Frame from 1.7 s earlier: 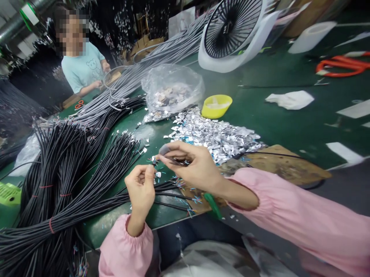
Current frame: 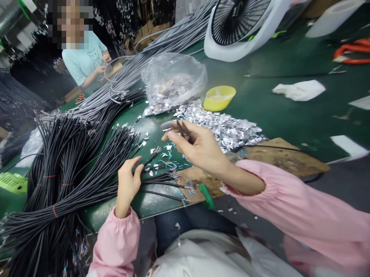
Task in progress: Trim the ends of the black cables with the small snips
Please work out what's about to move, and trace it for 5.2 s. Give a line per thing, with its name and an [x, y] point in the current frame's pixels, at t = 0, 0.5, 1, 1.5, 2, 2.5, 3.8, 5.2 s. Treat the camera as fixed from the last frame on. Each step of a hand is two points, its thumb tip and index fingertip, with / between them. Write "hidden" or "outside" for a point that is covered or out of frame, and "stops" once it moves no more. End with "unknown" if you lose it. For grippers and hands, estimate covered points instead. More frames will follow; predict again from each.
small dark snips: [185, 132] [176, 145] [181, 144] [181, 148] [175, 147] [176, 151] [177, 145] [178, 146]
black cable: hidden [135, 151] [145, 155] [145, 160] [142, 160] [140, 162] [146, 162] [147, 160]
left hand: [140, 164]/[143, 158] [135, 156]/[136, 151] [159, 152]/[161, 146] [155, 154]/[157, 154] [149, 151]/[154, 155] [149, 153]/[151, 155] [156, 155]/[157, 159] [152, 150]/[152, 169]
right hand: [165, 134]/[160, 131] [160, 143]/[160, 157] [162, 143]/[159, 143] [163, 146]/[157, 147] [159, 149]/[155, 138] [158, 149]/[151, 150] [163, 150]/[158, 157] [163, 144]/[163, 150]

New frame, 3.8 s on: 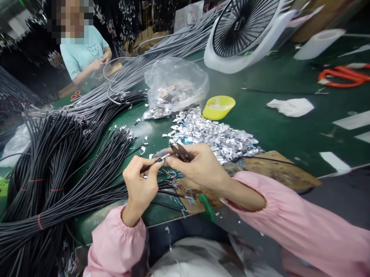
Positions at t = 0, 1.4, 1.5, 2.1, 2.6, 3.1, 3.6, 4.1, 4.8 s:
small dark snips: [182, 153] [183, 154] [192, 139] [182, 158] [182, 155] [181, 145] [179, 160] [182, 161] [184, 160]
left hand: [158, 161]/[159, 166] [155, 157]/[153, 176] [155, 158]/[154, 176] [157, 162]/[160, 168] [155, 162]/[156, 168] [164, 168]/[160, 174] [147, 164]/[150, 168] stops
right hand: [166, 157]/[160, 164] [167, 151]/[167, 157] [172, 141]/[173, 145] [161, 153]/[158, 158] [164, 155]/[171, 165] [164, 162]/[166, 165] [157, 159]/[160, 164] [159, 159]/[148, 160] [160, 159]/[149, 162]

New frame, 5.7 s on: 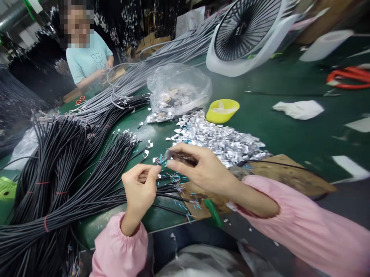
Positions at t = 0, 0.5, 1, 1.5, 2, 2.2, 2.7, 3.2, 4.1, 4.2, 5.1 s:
small dark snips: [185, 158] [179, 170] [202, 139] [182, 150] [180, 154] [197, 140] [179, 151] [207, 136] [182, 158] [183, 154] [189, 154]
black cable: [147, 172] [154, 170] [153, 170] [149, 174] [150, 169] [152, 165] [147, 168] [152, 166] [151, 170] [151, 170] [143, 170]
left hand: [159, 166]/[160, 175] [164, 165]/[163, 186] [163, 164]/[158, 182] [166, 168]/[164, 174] [169, 160]/[163, 173] [166, 160]/[161, 170] [163, 166]/[163, 168] [162, 157]/[155, 178] [162, 160]/[162, 175] [161, 161]/[163, 175] [153, 166]/[154, 168]
right hand: [163, 159]/[165, 162] [167, 162]/[172, 166] [189, 137]/[190, 143] [166, 162]/[168, 165] [164, 157]/[173, 163] [178, 140]/[186, 146] [163, 162]/[168, 162] [192, 140]/[187, 145] [163, 155]/[169, 160] [169, 152]/[172, 159] [164, 155]/[161, 156]

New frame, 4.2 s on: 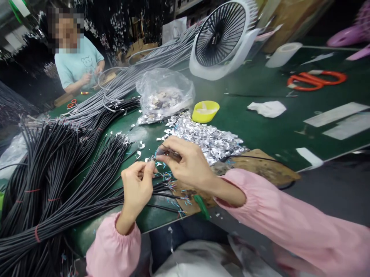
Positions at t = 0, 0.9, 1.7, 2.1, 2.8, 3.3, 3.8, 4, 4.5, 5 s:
small dark snips: [172, 154] [177, 154] [184, 146] [179, 151] [177, 147] [179, 149] [171, 180] [181, 165] [175, 156] [174, 151]
black cable: [144, 171] [136, 172] [142, 167] stops
left hand: [153, 161]/[155, 175] [145, 166]/[146, 168] [147, 162]/[151, 178] [149, 162]/[152, 178] [151, 162]/[152, 181] [150, 161]/[152, 179] [154, 163]/[150, 175] [151, 162]/[149, 173] [155, 164]/[147, 176] [153, 164]/[147, 173]
right hand: [160, 153]/[162, 159] [154, 156]/[153, 156] [169, 143]/[168, 148] [157, 156]/[156, 160] [157, 159]/[157, 159] [159, 159]/[155, 160] [161, 166]/[154, 170] [158, 161]/[156, 166] [156, 164]/[155, 168] [156, 157]/[158, 160]

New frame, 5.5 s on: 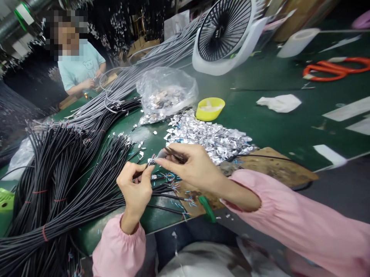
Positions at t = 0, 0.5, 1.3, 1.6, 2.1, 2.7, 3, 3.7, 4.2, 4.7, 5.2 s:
small dark snips: [176, 155] [176, 163] [173, 162] [175, 164] [176, 164] [177, 166] [178, 156] [172, 154] [176, 161] [178, 159] [172, 153]
left hand: [149, 165]/[148, 173] [158, 168]/[159, 170] [142, 168]/[143, 172] [143, 169]/[144, 171] [142, 169]/[145, 173] [144, 163]/[149, 181] [151, 169]/[153, 172] [154, 170]/[157, 172] [151, 167]/[157, 181] [150, 168]/[152, 173] [150, 168]/[155, 177]
right hand: [155, 159]/[162, 165] [164, 161]/[162, 164] [155, 160]/[147, 159] [155, 162]/[147, 165] [155, 162]/[148, 164] [156, 163]/[149, 166] [155, 162]/[158, 164] [154, 170]/[163, 170] [167, 156]/[164, 163] [157, 158]/[158, 165] [159, 167]/[161, 171]

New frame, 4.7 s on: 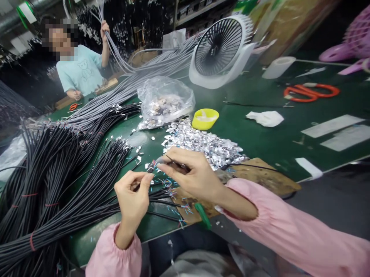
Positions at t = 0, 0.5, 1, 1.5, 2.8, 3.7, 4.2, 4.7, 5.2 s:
small dark snips: [179, 165] [173, 158] [178, 164] [194, 146] [172, 172] [172, 174] [174, 166] [173, 172] [174, 172]
left hand: [150, 173]/[152, 179] [149, 173]/[154, 182] [148, 171]/[153, 182] [135, 170]/[137, 166] [148, 174]/[149, 175] [144, 173]/[143, 173] [146, 172]/[147, 174] [152, 177]/[156, 181] [148, 175]/[155, 186]
right hand: [158, 164]/[159, 171] [159, 172]/[162, 176] [158, 168]/[161, 176] [171, 148]/[167, 145] [157, 170]/[157, 177] [153, 169]/[146, 170] [154, 166]/[151, 167] [158, 168]/[153, 174] [157, 169]/[157, 175]

